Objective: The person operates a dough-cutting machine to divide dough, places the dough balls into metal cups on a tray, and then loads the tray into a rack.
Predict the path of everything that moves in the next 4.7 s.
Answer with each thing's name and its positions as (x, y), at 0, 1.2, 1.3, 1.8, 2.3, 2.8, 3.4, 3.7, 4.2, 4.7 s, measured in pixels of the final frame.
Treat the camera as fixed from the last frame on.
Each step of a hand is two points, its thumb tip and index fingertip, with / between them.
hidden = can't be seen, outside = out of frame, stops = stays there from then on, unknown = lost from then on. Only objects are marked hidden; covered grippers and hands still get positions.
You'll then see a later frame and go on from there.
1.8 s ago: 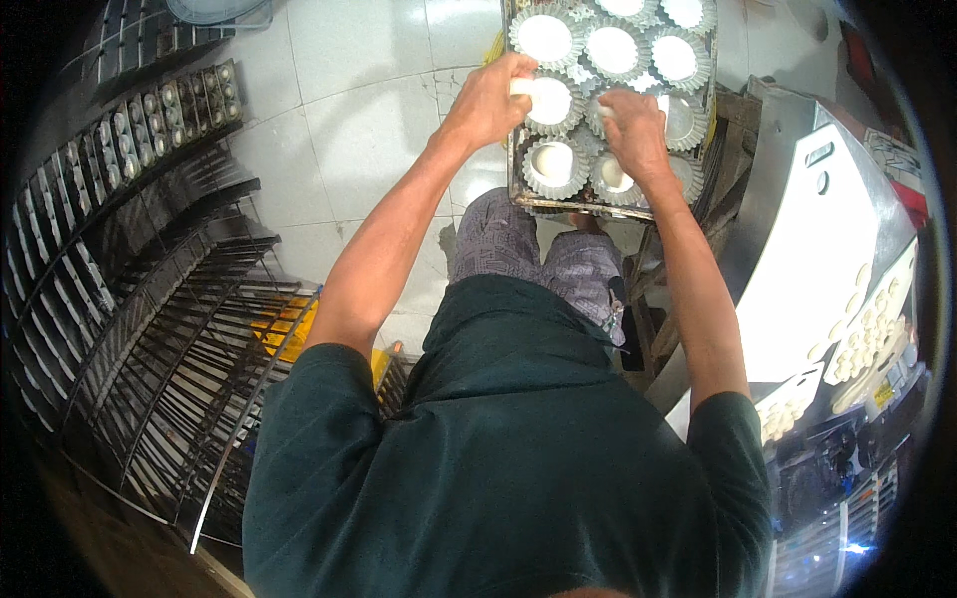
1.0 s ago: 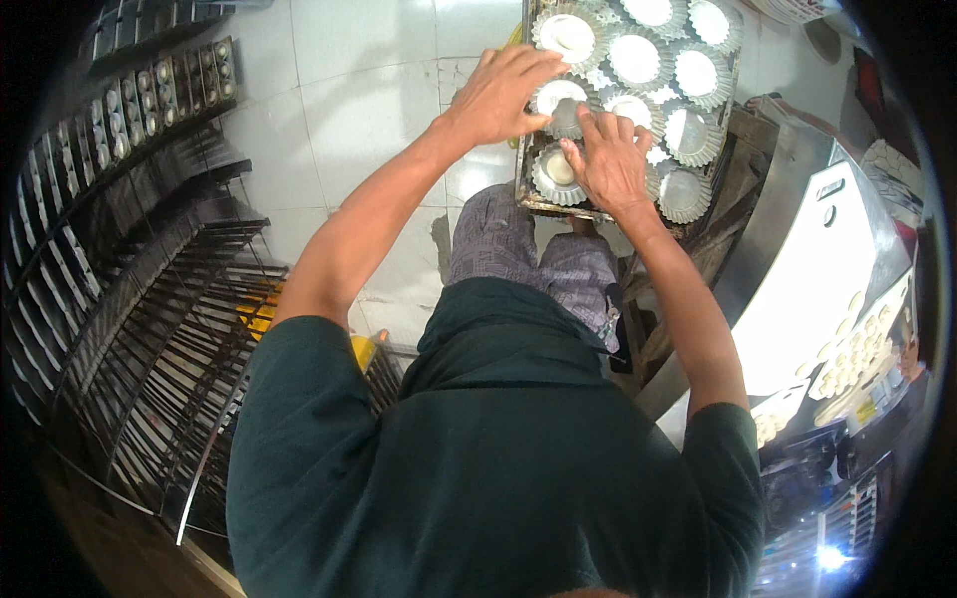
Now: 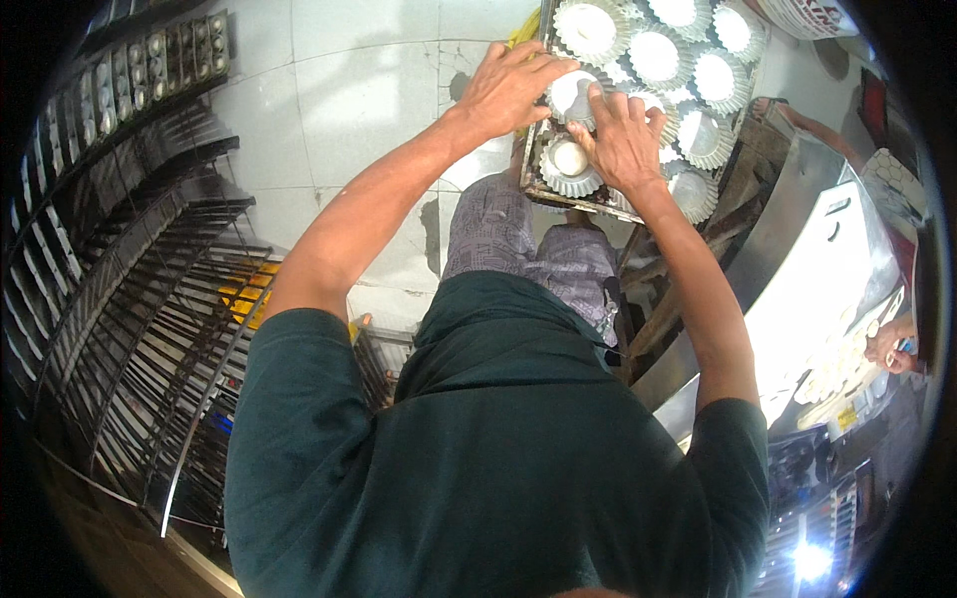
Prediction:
left hand: (546, 105)/(574, 65) (542, 100)/(573, 59) (542, 102)/(573, 60) (542, 103)/(572, 61) (542, 106)/(572, 62) (537, 109)/(569, 61) (556, 130)/(576, 82) (695, 262)/(743, 261) (760, 378)/(785, 377) (816, 337)/(824, 329)
right hand: (574, 126)/(595, 90) (560, 117)/(567, 87) (564, 123)/(568, 96) (585, 134)/(590, 109) (574, 127)/(568, 100) (643, 121)/(643, 129) (646, 258)/(641, 260) (654, 276)/(652, 263) (623, 363)/(632, 346) (621, 408)/(622, 387)

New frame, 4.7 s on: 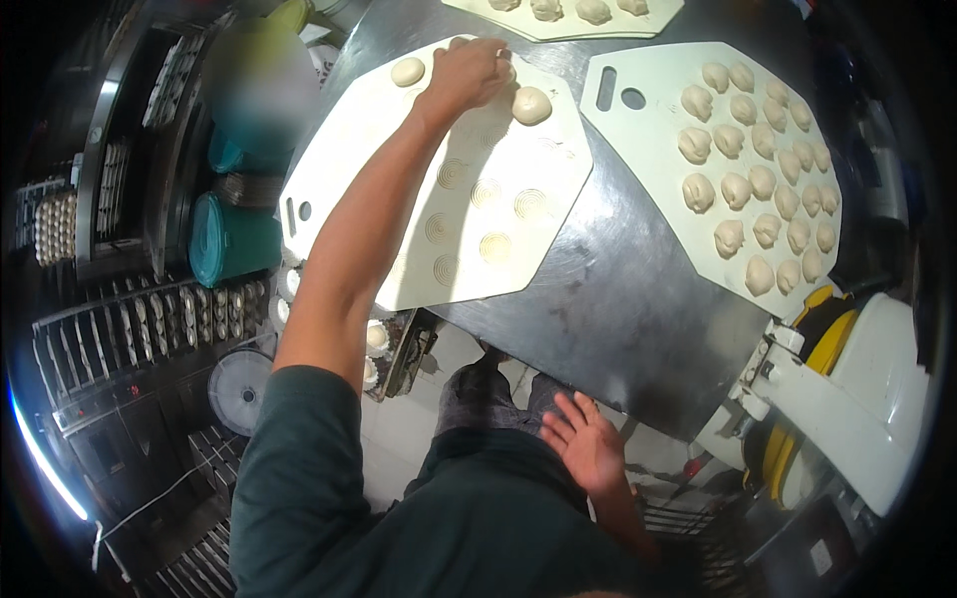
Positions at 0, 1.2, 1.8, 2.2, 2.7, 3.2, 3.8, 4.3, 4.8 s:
white plate of dough pieces: (742, 172) (742, 172) (742, 172) (742, 172) (742, 172) (742, 172) (736, 140) (661, 212) (516, 274)
dough ball: (407, 70) (432, 74) (353, 170) (318, 224) (289, 277) (296, 281) (288, 284) stops
dough ball: (456, 48) hidden (299, 302) (322, 296) (312, 306) stops
dough ball: (504, 70) (473, 47) (423, 32) (285, 282) (315, 263) stops
dough ball: (531, 105) (512, 50) outside (292, 266) (319, 239) (285, 255) (292, 246) stops
left hand: (498, 66)/(498, 48) (434, 73)/(428, 72) (303, 303)/(293, 297) (322, 304)/(318, 295) (297, 289)/(293, 279) (295, 284)/(291, 273) (339, 341)/(326, 328) (415, 376)/(403, 362) (417, 357)/(413, 342)
right hand: (596, 410)/(569, 397) (493, 33)/(500, 36) (426, 31)/(437, 15) (289, 278)/(283, 260) (309, 253)/(312, 239) (292, 264)/(284, 254) (607, 81)/(640, 55) (564, 219)/(577, 167) (589, 418)/(595, 414)

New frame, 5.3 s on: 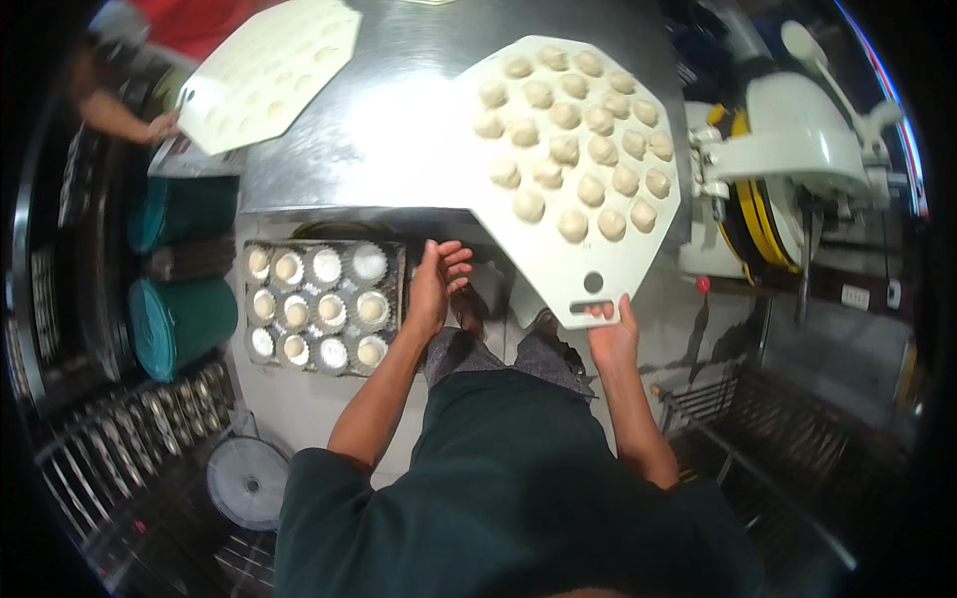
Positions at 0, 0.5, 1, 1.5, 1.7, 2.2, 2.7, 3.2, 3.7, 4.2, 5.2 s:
white plate of dough pieces: (571, 157) (671, 320) (738, 308) (742, 268) (741, 265) (728, 263) (753, 274) stops
long chrome press lever: hidden hidden hidden hidden hidden hidden hidden hidden hidden (859, 335) (813, 300)
left hand: (429, 243)/(458, 246) (567, 308)/(579, 308) (695, 257)/(695, 261) (704, 211)/(695, 227) (704, 203)/(696, 217) (696, 208)/(681, 212) (836, 178)/(842, 162) (834, 165)/(838, 148) unknown
right hand: (628, 293)/(614, 288) (692, 415)/(682, 412) (736, 387)/(722, 384) (750, 302)/(751, 299) (752, 290)/(752, 289) (750, 291)/(743, 291) unknown

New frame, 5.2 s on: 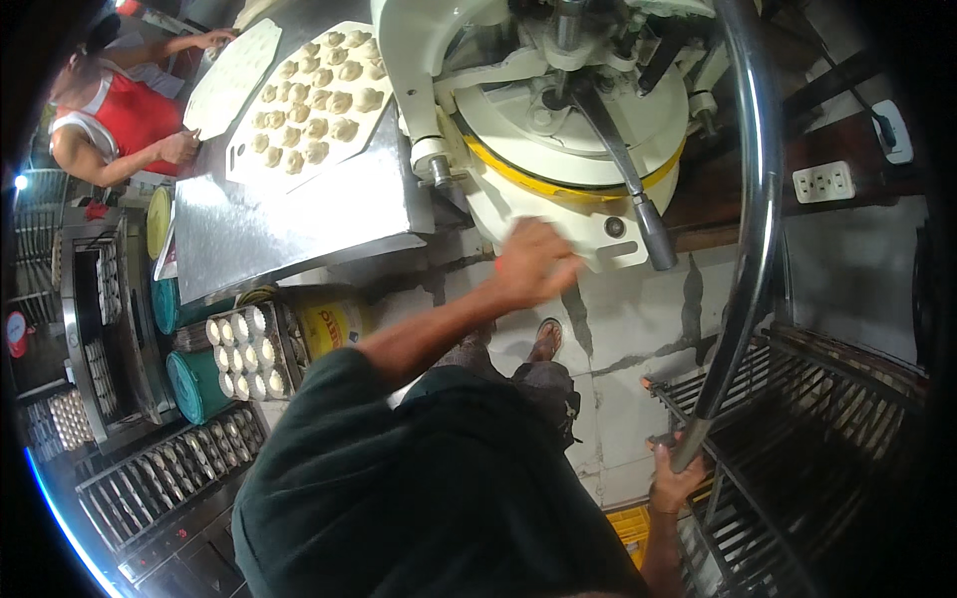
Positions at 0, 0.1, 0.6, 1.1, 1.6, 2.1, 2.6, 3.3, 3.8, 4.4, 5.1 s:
long chrome press lever: (760, 224) (750, 226) (770, 198) (857, 195) (863, 240) (868, 250) (866, 248) stops
lever with red knob: hidden (495, 259) (489, 265) (456, 278) stops
left hand: (576, 274)/(572, 255) (520, 264)/(512, 258) (487, 278)/(487, 275) (459, 291)/(457, 281) (463, 291)/(459, 284) (463, 291)/(460, 284) (464, 289)/(461, 282) (466, 293)/(460, 283) (464, 290)/(460, 282) (467, 291)/(459, 277) (474, 278)/(460, 273)
right hand: (658, 448)/(675, 437) (657, 448)/(673, 436) (651, 458)/(670, 444) (667, 454)/(684, 442) stops

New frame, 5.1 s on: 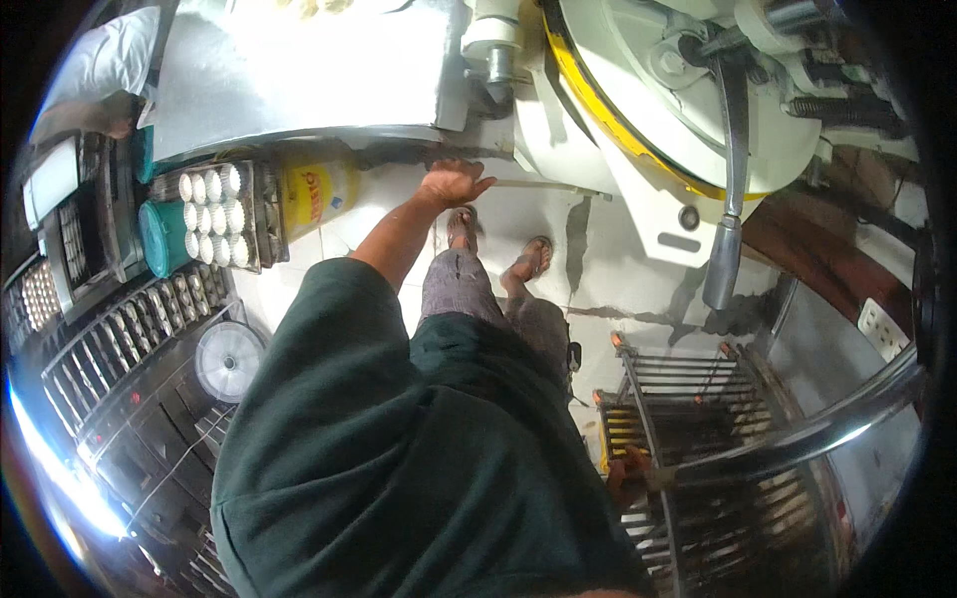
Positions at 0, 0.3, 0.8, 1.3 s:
long chrome press lever: (870, 407) (860, 390) (858, 291) (847, 405)
lever with red knob: (467, 182) (470, 181) (522, 182) (537, 207)
left hand: (493, 185)/(480, 171) (492, 168)/(482, 170) (536, 175)/(528, 174) (555, 173)/(550, 147)
right hand: (617, 461)/(628, 450) (625, 444)/(634, 437) (630, 436)/(635, 435) (625, 566)/(626, 553)

